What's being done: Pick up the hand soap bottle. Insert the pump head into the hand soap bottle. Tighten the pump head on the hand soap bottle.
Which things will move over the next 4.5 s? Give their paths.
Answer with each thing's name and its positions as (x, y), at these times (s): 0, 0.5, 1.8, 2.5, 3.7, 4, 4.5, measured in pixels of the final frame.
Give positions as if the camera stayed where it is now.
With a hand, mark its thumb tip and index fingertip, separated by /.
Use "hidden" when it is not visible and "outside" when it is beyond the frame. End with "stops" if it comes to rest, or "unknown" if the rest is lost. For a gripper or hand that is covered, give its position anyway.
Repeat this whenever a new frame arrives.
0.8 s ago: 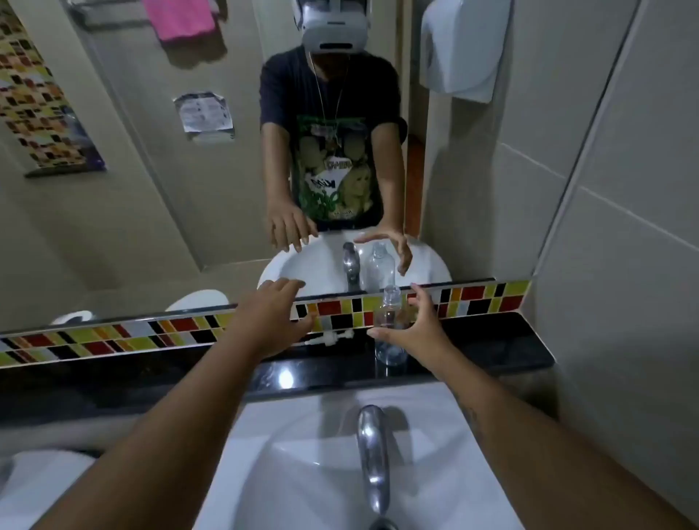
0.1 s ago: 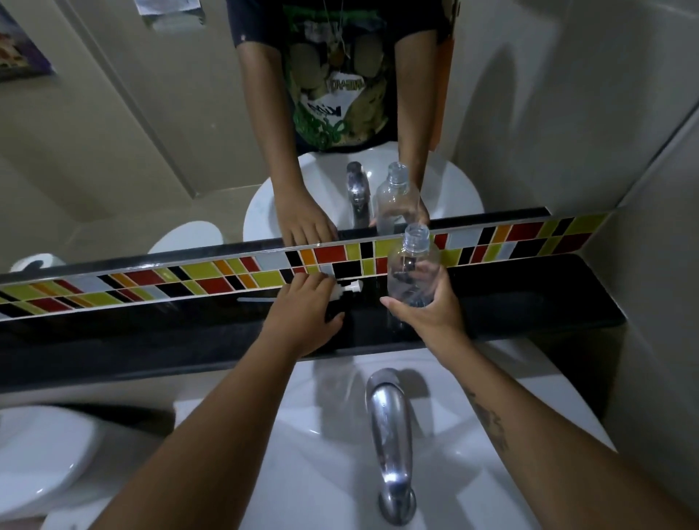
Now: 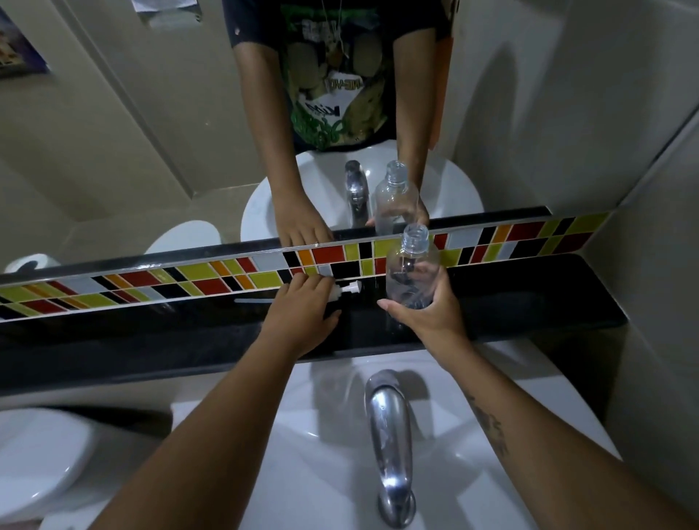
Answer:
white pump head with tube: (334, 292) (312, 279) (319, 110) (420, 209) (414, 228) stops
left hand: (340, 308)/(334, 276) (321, 290)/(319, 264) (341, 117)/(331, 103) (431, 230)/(422, 210) (423, 244)/(409, 222) (419, 247)/(419, 226) (417, 248)/(407, 228)

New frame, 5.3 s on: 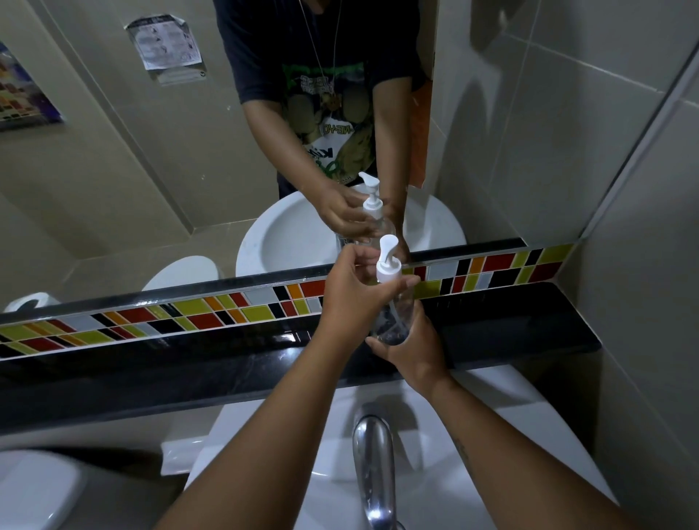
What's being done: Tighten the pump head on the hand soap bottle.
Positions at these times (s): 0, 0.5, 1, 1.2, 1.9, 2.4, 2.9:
clear plastic soap bottle: (393, 310) (388, 309) (390, 310) (390, 311) (378, 313) (375, 308) (358, 306)
white pump head with tube: (389, 266) (385, 265) (383, 266) (383, 267) (374, 265) (366, 265) (348, 262)
left hand: (413, 282)/(387, 261) (398, 280)/(384, 271) (406, 277)/(378, 272) (397, 278)/(377, 272) (398, 314)/(350, 264) (397, 328)/(369, 290) (372, 330)/(351, 296)
right hand: (363, 339)/(395, 295) (361, 335)/(393, 309) (359, 337)/(395, 308) (359, 337)/(394, 309) (397, 345)/(424, 285) (370, 259)/(354, 228) (362, 247)/(333, 242)

